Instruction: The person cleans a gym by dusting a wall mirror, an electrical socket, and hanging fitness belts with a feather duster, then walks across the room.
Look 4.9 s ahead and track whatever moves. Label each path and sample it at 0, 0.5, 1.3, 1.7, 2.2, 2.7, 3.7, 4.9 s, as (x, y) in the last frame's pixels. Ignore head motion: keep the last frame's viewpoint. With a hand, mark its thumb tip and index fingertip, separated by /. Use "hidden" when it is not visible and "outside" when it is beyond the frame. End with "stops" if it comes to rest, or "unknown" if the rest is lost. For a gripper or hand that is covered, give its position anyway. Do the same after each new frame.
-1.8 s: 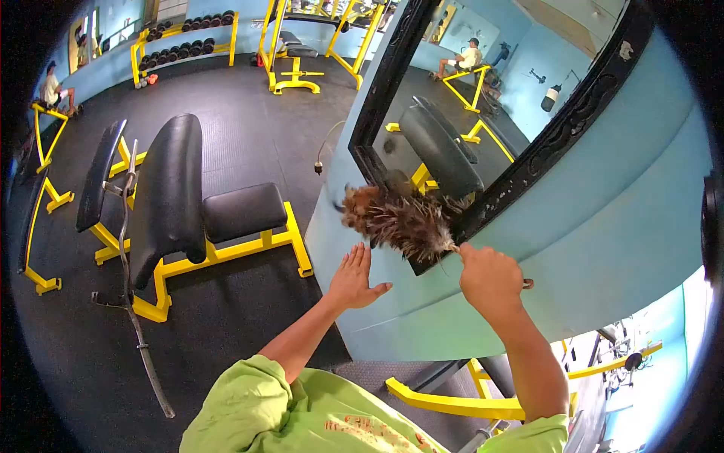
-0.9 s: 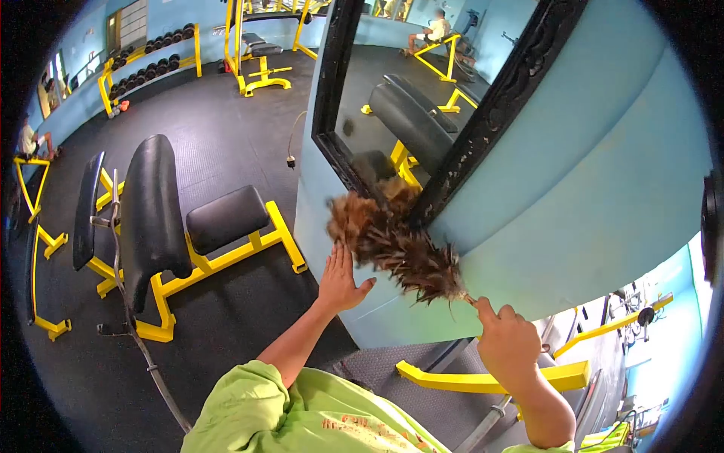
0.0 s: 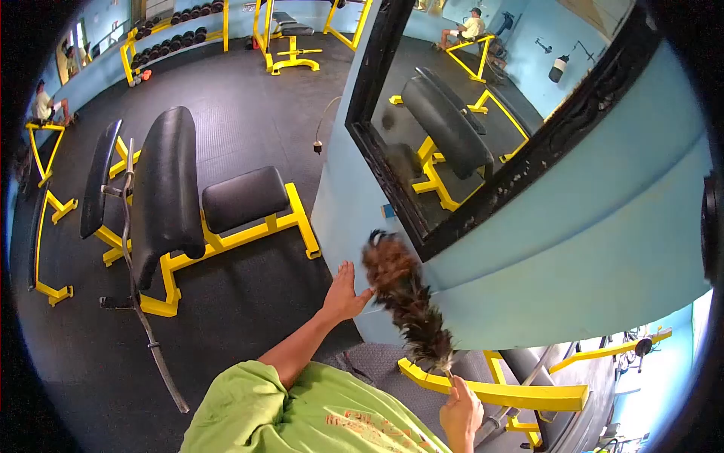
brown feather duster: (411, 308) (376, 237) (319, 211) (404, 256) (390, 241) (333, 111) hidden (676, 304)
right hand: (454, 394)/(457, 379) (410, 319)/(413, 309) (357, 279)/(359, 273) (427, 344)/(430, 335) (412, 323)/(415, 313) (357, 207)/(360, 189) (693, 187)/(698, 163) outside

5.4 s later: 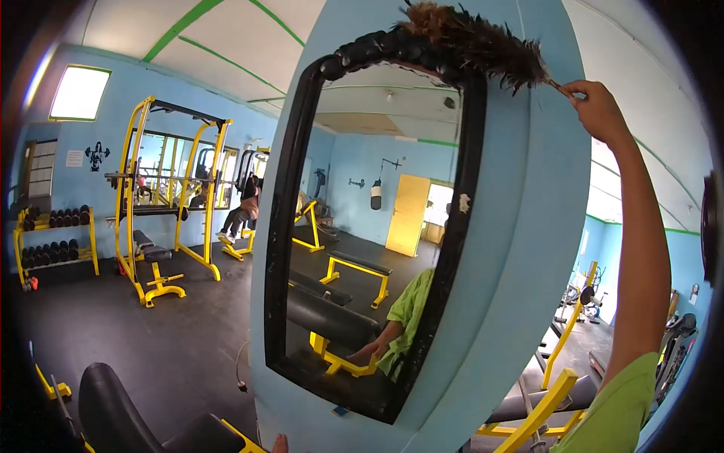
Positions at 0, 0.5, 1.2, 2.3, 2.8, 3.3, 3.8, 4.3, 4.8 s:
brown feather duster: (484, 48) (441, 18) (354, 24) (253, 171) (239, 241) (250, 291) (259, 322) (264, 366) outside
left hand: outside/(283, 436) (287, 444)/(264, 426) (289, 447)/(261, 431) outside outside outside (349, 448)/(327, 439) (367, 448)/(347, 441) outside
right hand: (577, 101)/(574, 94) (535, 21)/(531, 20) outside (227, 117)/(235, 114) (222, 176)/(227, 179) (243, 237)/(246, 232) (250, 260)/(244, 255) (250, 324)/(253, 324) outside

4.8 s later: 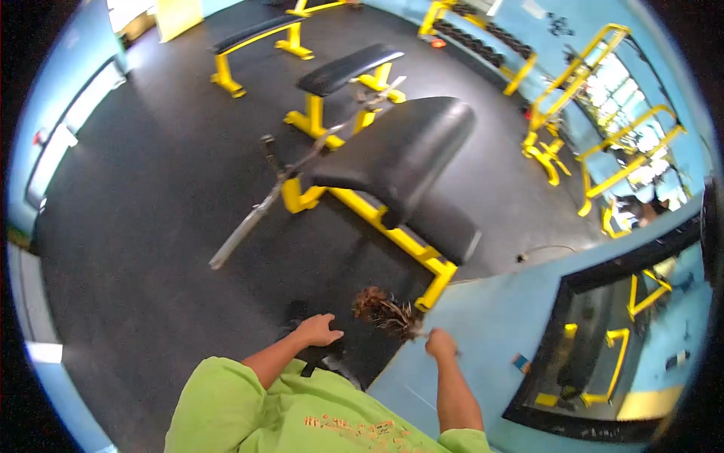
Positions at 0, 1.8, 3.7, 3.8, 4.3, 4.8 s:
brown feather duster: (390, 315) (157, 368) hidden (49, 360) hidden hidden
left hand: (342, 335)/(331, 317) (138, 375)/(144, 383) unknown
right hand: (431, 342)/(431, 338) (154, 289)/(155, 287) (52, 369)/(52, 367) (55, 360)/(55, 358) unknown

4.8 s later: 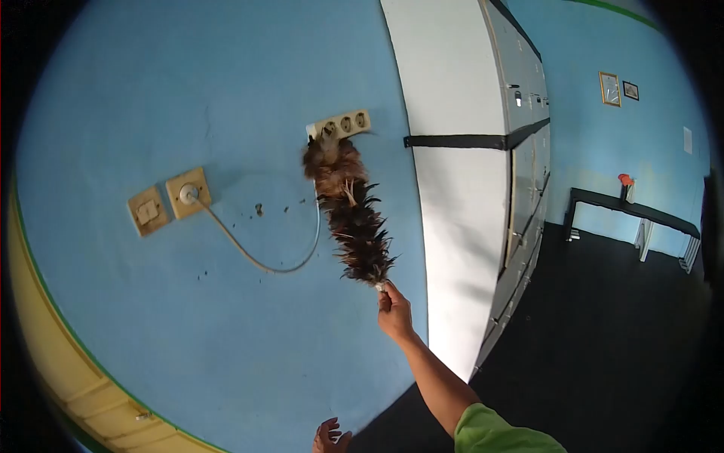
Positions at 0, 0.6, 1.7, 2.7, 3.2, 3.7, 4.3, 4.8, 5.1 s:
brown feather duster: (353, 217) (384, 186) (380, 143) (301, 193) (234, 213) (185, 225) (199, 314) (234, 321) (201, 297)
left hand: (349, 434)/(335, 420) (337, 364)/(324, 348) (319, 329)/(306, 316) (234, 363)/(219, 351) (231, 406)/(215, 394) (142, 350)/(128, 336) (125, 328)/(108, 306) stops
right hand: (382, 296)/(380, 285) (401, 258)/(400, 253) (476, 197)/(459, 172) (362, 287)/(362, 284) (316, 289)/(310, 279) (252, 325)/(250, 312) (232, 407)/(231, 401) (252, 413)/(251, 404) (242, 389)/(239, 381)

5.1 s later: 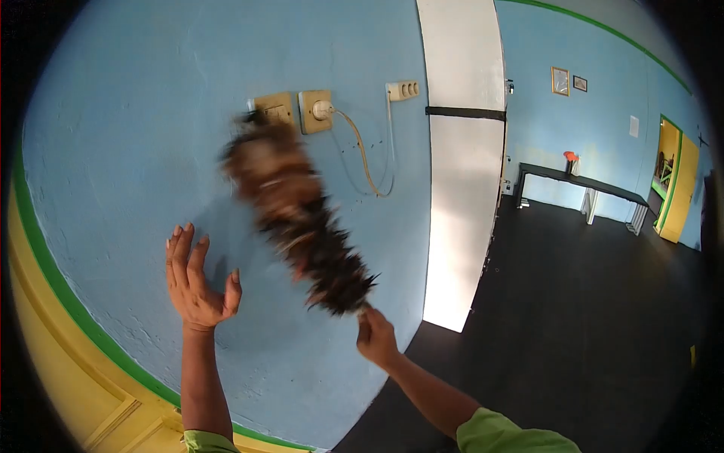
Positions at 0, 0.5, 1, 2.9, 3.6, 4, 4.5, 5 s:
brown feather duster: (301, 226) (339, 218) (387, 340) (636, 407) hidden hidden hidden hidden
left hand: (228, 268)/(202, 236) (232, 268)/(212, 234) (229, 270)/(209, 236) (659, 377)/(660, 377) unknown
right hand: (365, 318)/(362, 308) (370, 314)/(369, 303) (418, 401)/(414, 387) outside unknown

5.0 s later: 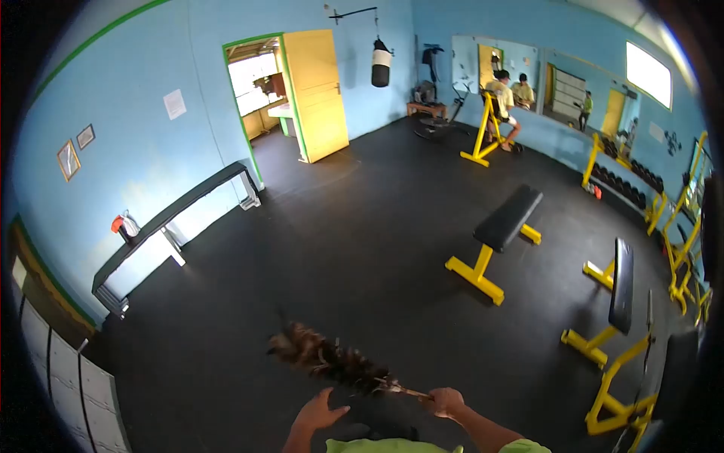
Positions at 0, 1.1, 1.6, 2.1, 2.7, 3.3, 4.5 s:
brown feather duster: (342, 362) (406, 178) (393, 156) (429, 129) (407, 113) (412, 110) (395, 93)
left hand: (348, 413)/(324, 395) (375, 208)/(365, 204) (386, 167)/(377, 170) (399, 145)/(394, 147) (401, 125)/(396, 128) (405, 115)/(402, 116) (393, 98)/(390, 100)
right hand: (421, 403)/(429, 405) (414, 201)/(419, 208) (406, 174)/(410, 179) (415, 146)/(417, 150) (412, 124)/(415, 126) (418, 116)/(420, 118) (404, 97)/(405, 100)

